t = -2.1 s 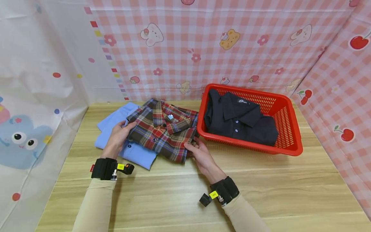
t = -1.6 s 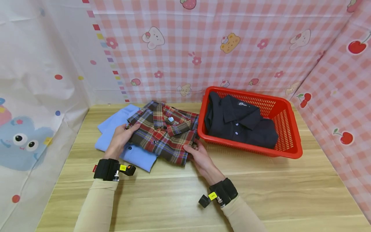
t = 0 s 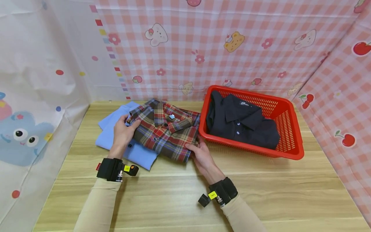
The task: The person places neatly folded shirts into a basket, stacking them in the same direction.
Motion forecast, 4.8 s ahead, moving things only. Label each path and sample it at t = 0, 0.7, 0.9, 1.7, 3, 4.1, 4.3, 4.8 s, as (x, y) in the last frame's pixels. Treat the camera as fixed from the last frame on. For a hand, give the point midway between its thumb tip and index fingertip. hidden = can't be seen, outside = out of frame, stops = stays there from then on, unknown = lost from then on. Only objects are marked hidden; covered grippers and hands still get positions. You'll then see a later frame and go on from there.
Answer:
folded plaid shirt: (166, 130) (163, 128) (163, 128) (161, 128) (153, 125) (155, 123) (156, 123) (160, 123)
left hand: (135, 116) (133, 115) (132, 114) (131, 114) (119, 110) (117, 106) (117, 105) (120, 104)
right hand: (188, 136) (190, 132) (187, 131) (183, 127) (181, 120) (185, 119) (185, 118) (190, 118)

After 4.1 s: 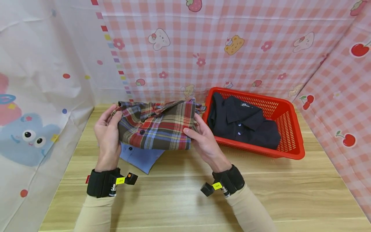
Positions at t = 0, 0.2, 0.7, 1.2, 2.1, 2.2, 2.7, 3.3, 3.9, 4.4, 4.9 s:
folded plaid shirt: (158, 124) (159, 123) (163, 124) (171, 122) (191, 122) (194, 122) (204, 123) (215, 123) (227, 123) (236, 123) (244, 123)
left hand: (121, 108) (121, 107) (124, 106) (130, 103) (152, 103) (154, 103) (165, 103) (175, 104) (188, 104) (196, 105) (204, 106)
right hand: (187, 120) (187, 118) (192, 119) (200, 118) (218, 120) (220, 120) (230, 122) (240, 123) (251, 123) (258, 123) (266, 123)

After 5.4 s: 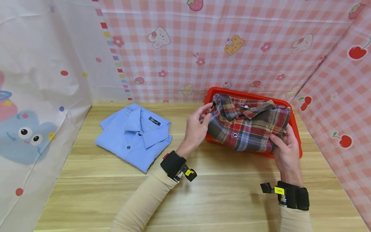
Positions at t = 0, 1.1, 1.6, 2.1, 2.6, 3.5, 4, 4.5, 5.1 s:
left hand: (210, 109) (216, 112) (217, 113) (218, 116) (220, 123) (215, 127) (209, 127) (201, 127) (188, 126)
right hand: (269, 125) (273, 123) (274, 122) (275, 123) (278, 125) (278, 131) (271, 132) (267, 133) (262, 132)

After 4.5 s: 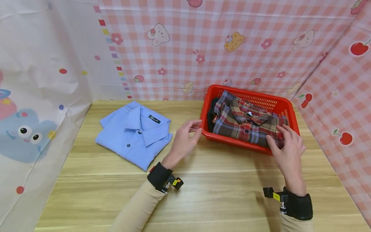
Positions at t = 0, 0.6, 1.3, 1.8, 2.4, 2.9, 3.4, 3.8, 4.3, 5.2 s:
left hand: (200, 125) (188, 124) (178, 126) (170, 126) (162, 127) (158, 128) (154, 128) (151, 128) (144, 127) (137, 128)
right hand: (267, 131) (262, 130) (251, 130) (244, 131) (233, 132) (225, 134) (216, 137) (209, 139) (200, 143) (188, 149)

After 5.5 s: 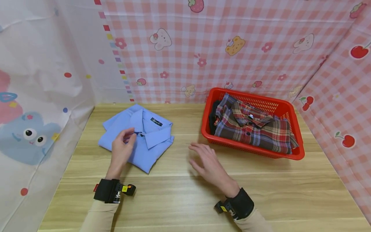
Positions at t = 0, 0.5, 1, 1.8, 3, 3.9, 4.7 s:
folded light blue shirt: (137, 137) (137, 137) (137, 137) (137, 137) (139, 137) (141, 138) (145, 140)
left hand: (136, 130) (132, 130) (124, 129) (118, 131) (117, 124) (120, 127) unknown
right hand: (188, 152) (186, 154) (185, 155) (182, 154) (177, 154) (174, 152) (175, 151)

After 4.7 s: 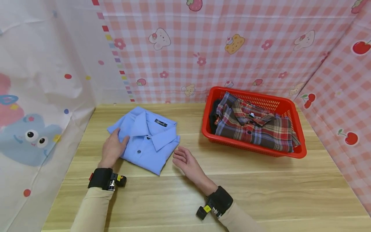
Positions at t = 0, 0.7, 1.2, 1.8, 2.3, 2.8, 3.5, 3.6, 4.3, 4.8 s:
folded light blue shirt: (145, 140) (149, 141) (151, 142) (156, 145) (157, 147) (160, 147) (163, 145) (163, 145) (164, 142) (166, 140)
right hand: (176, 151) (173, 147) (173, 146) (175, 146) (177, 145) (179, 143) (183, 140) (183, 140) (184, 138) (186, 135)

